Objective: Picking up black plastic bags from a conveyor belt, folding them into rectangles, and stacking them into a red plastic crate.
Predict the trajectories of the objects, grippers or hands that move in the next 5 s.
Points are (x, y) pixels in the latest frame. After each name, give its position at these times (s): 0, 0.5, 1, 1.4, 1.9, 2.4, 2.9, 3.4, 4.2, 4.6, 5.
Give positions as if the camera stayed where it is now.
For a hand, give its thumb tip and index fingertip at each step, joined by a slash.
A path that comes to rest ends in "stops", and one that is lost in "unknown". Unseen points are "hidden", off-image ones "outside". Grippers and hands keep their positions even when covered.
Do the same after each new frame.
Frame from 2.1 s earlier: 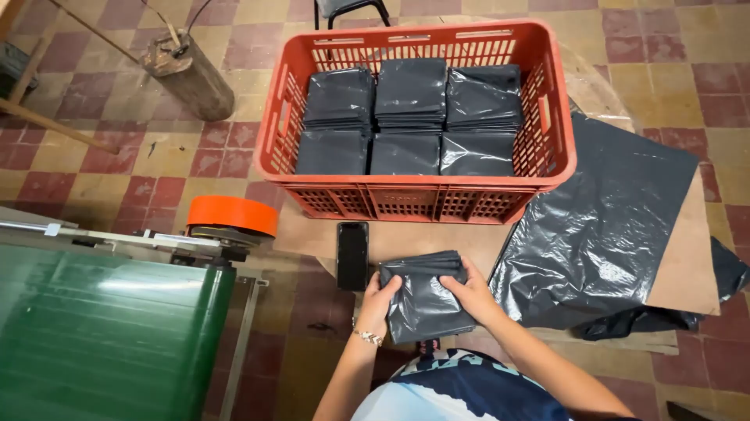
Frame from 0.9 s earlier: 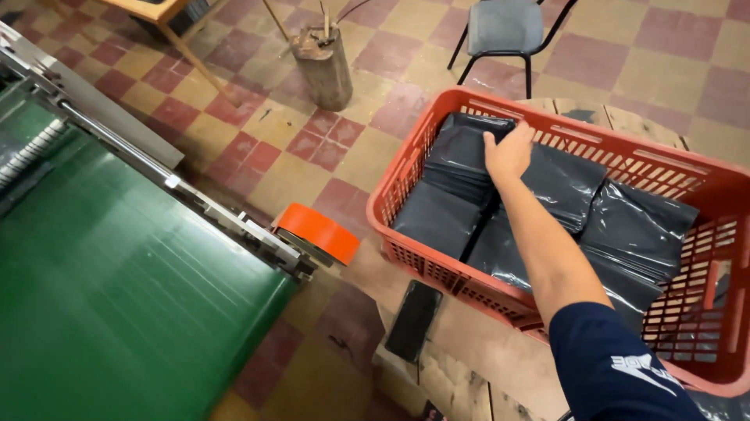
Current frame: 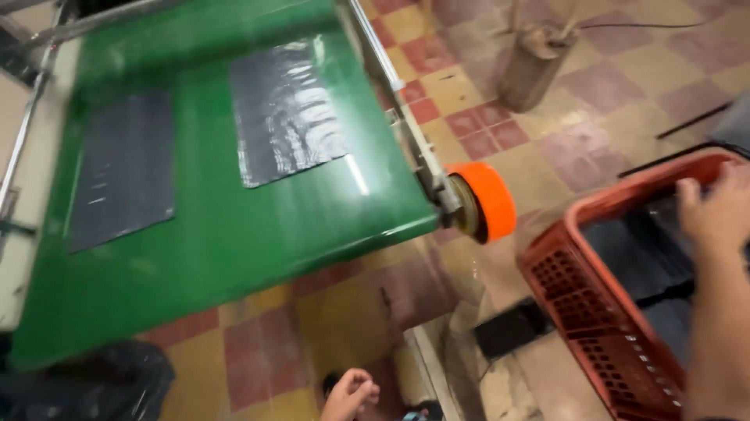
black plastic bag: (287, 113) (287, 113) (287, 113) (286, 179) (290, 152) (309, 156) (295, 143) (291, 155) (288, 158) (290, 162) (315, 181)
left hand: (371, 380)/(370, 378) (302, 358)/(301, 344) (249, 327)/(249, 296) (260, 262)/(267, 254) (233, 121)/(241, 125) (260, 126)/(251, 118) (248, 128)/(268, 139) (251, 164)/(250, 166) (279, 191)/(266, 165) (286, 199)/(287, 200) (285, 170)/(288, 188)
right hand: (681, 182)/(722, 163) (390, 272)/(402, 257) (368, 245)/(366, 256) (379, 229)/(393, 228) (315, 99)/(336, 102) (322, 114)/(326, 98) (311, 106)/(310, 102) (333, 158)/(326, 154) (312, 150)/(319, 126) (291, 205)/(284, 189) (340, 201)/(336, 201)

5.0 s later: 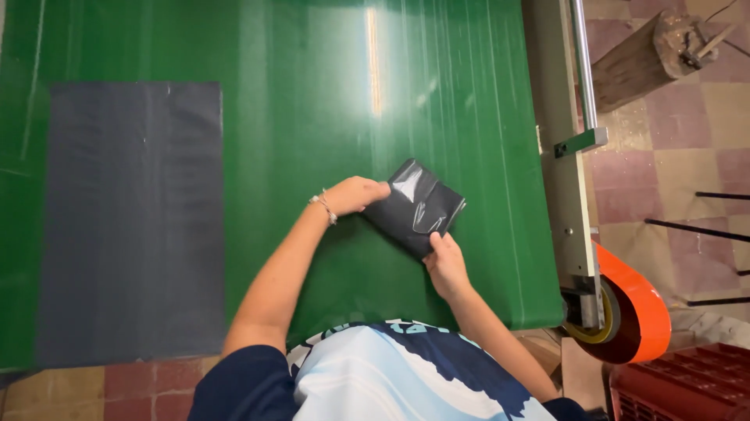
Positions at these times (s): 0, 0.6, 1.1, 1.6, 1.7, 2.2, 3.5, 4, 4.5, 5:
black plastic bag: (132, 222) (132, 222) (146, 215) (145, 187) (168, 170) (192, 160) (157, 191) (166, 217) (196, 203) (193, 208)
left hand: (383, 183)/(376, 202) (259, 267)/(244, 261) (53, 359)/(69, 362) outside outside (67, 131)/(51, 105) (54, 205)/(21, 177) (104, 288)/(91, 286) (135, 206)/(127, 207) (139, 213)/(117, 197)
right hand: (433, 237)/(427, 232) (321, 303)/(309, 293) (199, 362)/(139, 357) (189, 240)/(193, 230) (194, 163)/(222, 166) (208, 114)/(232, 107) (199, 218)/(183, 212) (110, 282)/(96, 266) (197, 226)/(194, 226) (196, 234)/(196, 233)

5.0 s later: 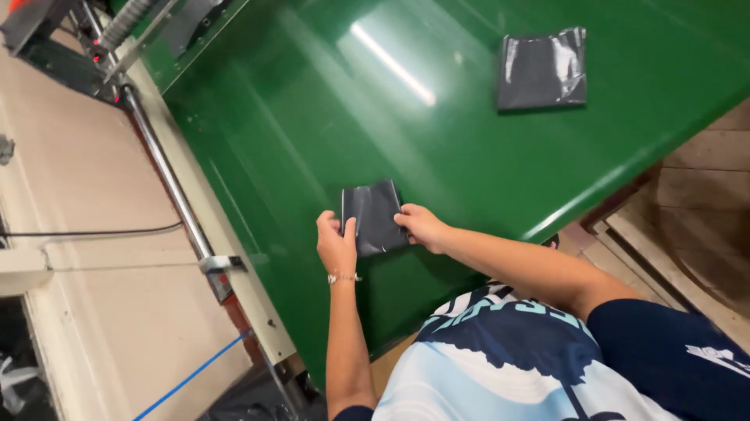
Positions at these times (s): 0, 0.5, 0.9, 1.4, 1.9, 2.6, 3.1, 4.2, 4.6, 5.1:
black plastic bag: (543, 70) (543, 70) (543, 70) (543, 48) (596, 78) outside outside hidden hidden hidden
black plastic bag: (374, 218) (580, 104) (655, 7) (650, 3) outside outside outside hidden hidden hidden
left hand: (353, 223)/(334, 220) (453, 162)/(434, 143) (510, 61)/(493, 58) (509, 64)/(485, 66) (556, 71)/(540, 64) (712, 208)/(691, 207) outside (604, 317)/(595, 311) (497, 312)/(480, 293) (461, 298)/(445, 278)
right hand: (394, 220)/(393, 221) (495, 146)/(495, 133) (555, 61)/(567, 54) (554, 64)/(566, 53) (576, 71)/(599, 12) outside outside (655, 230)/(644, 226) (541, 224)/(532, 218) (519, 219)/(520, 212)

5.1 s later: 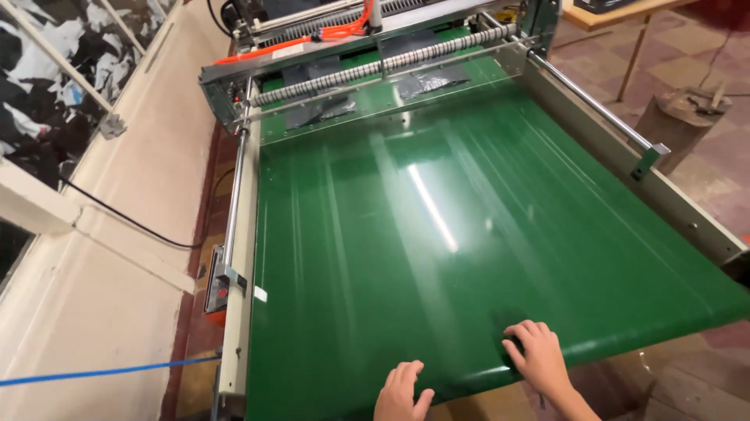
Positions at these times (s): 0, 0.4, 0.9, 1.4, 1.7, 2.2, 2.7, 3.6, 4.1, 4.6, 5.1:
black plastic bag: (429, 78) (429, 78) (429, 78) (429, 78) (429, 78) (429, 78) (546, 245) (520, 244) (516, 250) (527, 251) (539, 250)
left hand: (429, 391)/(422, 365) (450, 385)/(444, 358) (480, 372)/(472, 347) (528, 371)/(516, 342) (537, 376)/(524, 347) (543, 386)/(538, 352) (558, 354)/(562, 348) (461, 220)/(449, 219) (474, 225)/(461, 217) (443, 252)/(470, 249) (509, 273)/(496, 248)
right hand: (505, 342)/(507, 337) (510, 340)/(509, 335) (552, 315)/(550, 309) (603, 310)/(602, 304) (622, 309)/(624, 298) (631, 300)/(645, 286) (650, 320)/(694, 324) (552, 184)/(546, 203) (521, 209)/(526, 199) (582, 239)/(576, 233) (557, 261)/(547, 246)

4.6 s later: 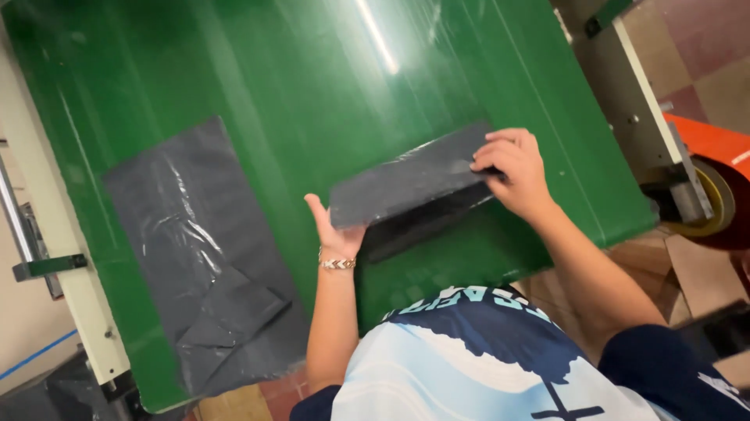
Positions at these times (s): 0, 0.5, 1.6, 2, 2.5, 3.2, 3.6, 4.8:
black plastic bag: (416, 187) (433, 199) (427, 222) (440, 198) stops
black plastic bag: (205, 257) (205, 257) (205, 257) (205, 257) (220, 266) (213, 311) (216, 292) (201, 212)
left hand: (312, 194)/(351, 179) (396, 211)/(377, 186) (418, 219)/(423, 238) (408, 198)/(394, 199) (225, 294)/(201, 288) outside/(263, 409) (265, 361)/(241, 330) (159, 276)/(160, 274)
right hand: (483, 168)/(474, 168) (443, 216)/(435, 191) (445, 252)/(436, 250) (475, 205)/(467, 204) (403, 270)/(400, 263) (321, 352)/(321, 355) (315, 362)/(326, 361) (207, 147)/(189, 157)

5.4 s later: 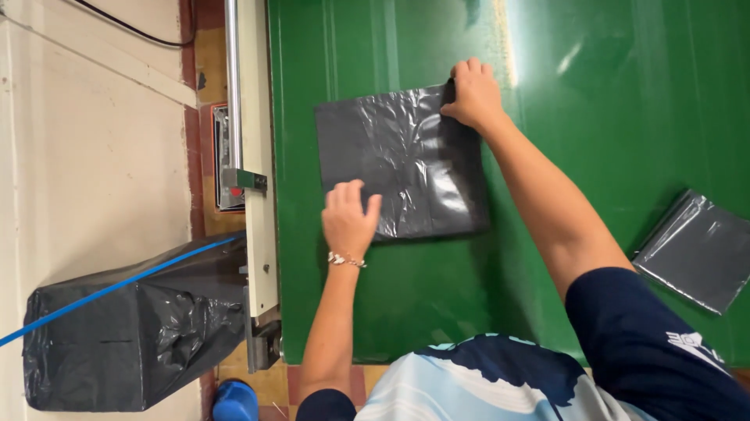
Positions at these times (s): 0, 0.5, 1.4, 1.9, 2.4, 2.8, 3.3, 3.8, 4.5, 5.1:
black plastic bag: (697, 251) (697, 251) (697, 251) (697, 251) (697, 251) (697, 251) (697, 251) (699, 255) (682, 227) (680, 237)
black plastic bag: (402, 164) (396, 204) (403, 212) (426, 279) (437, 242) (443, 252) (738, 330) outside outside (724, 253)
left hand: (373, 196)/(359, 186) (300, 179)/(339, 174) (371, 248)/(348, 205) (418, 302)/(407, 296) (402, 235)/(392, 235) (411, 235)/(399, 231) (663, 299)/(669, 280) (674, 236)/(660, 234) (672, 213)/(656, 209) (654, 235)/(648, 226)
right hand: (444, 109)/(456, 79) (463, 189)/(461, 185) (441, 207)/(461, 160) (412, 317)/(404, 310) (454, 238)/(449, 237) (456, 252)/(452, 250) (713, 316)/(724, 295) outside outside (722, 248)/(735, 245)

